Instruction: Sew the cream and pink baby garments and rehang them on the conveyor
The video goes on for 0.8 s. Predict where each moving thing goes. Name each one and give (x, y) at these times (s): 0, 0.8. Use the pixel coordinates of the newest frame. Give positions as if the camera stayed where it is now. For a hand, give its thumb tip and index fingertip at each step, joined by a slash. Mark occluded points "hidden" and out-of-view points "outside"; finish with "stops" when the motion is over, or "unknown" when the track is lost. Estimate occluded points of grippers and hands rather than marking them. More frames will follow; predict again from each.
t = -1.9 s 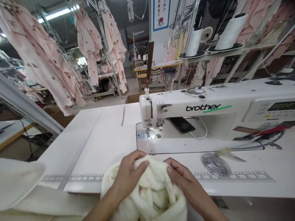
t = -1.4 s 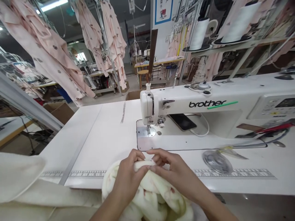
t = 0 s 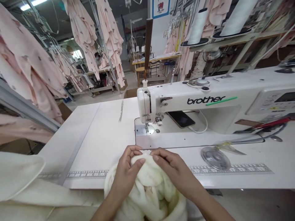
right hand: (153, 155)/(151, 163) (153, 161)/(153, 163)

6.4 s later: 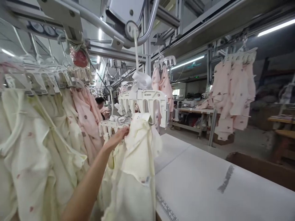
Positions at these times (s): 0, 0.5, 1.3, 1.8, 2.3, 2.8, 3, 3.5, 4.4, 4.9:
cream baby garment: (113, 169) (107, 168) outside outside outside outside outside outside outside outside
left hand: (126, 122)/(130, 129) (123, 129)/(121, 129) outside outside outside outside outside outside outside outside

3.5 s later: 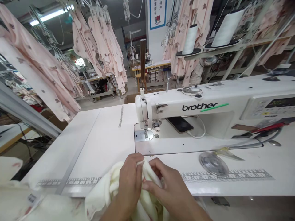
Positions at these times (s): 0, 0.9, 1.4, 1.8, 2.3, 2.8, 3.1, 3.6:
cream baby garment: (141, 196) (144, 180) (147, 183) (149, 181) (148, 172) (148, 176) (149, 176) (148, 172)
left hand: (139, 163)/(142, 161) (144, 139)/(143, 141) (143, 137)/(144, 140) (144, 135)/(145, 138) (143, 134)/(144, 136) (142, 133)/(142, 134) stops
right hand: (146, 172)/(150, 173) (148, 140)/(149, 143) (152, 138)/(151, 140) (153, 137)/(152, 138) (153, 135)/(153, 138) (154, 134)/(152, 135) (152, 134)/(153, 137) (155, 130)/(156, 135)

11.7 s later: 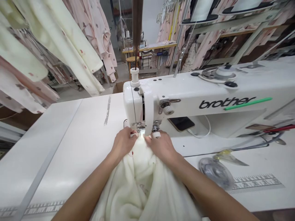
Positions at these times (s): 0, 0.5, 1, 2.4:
right hand: (149, 136)/(147, 137) (150, 136)/(147, 139) (150, 136)/(147, 137) (149, 130)/(148, 135)

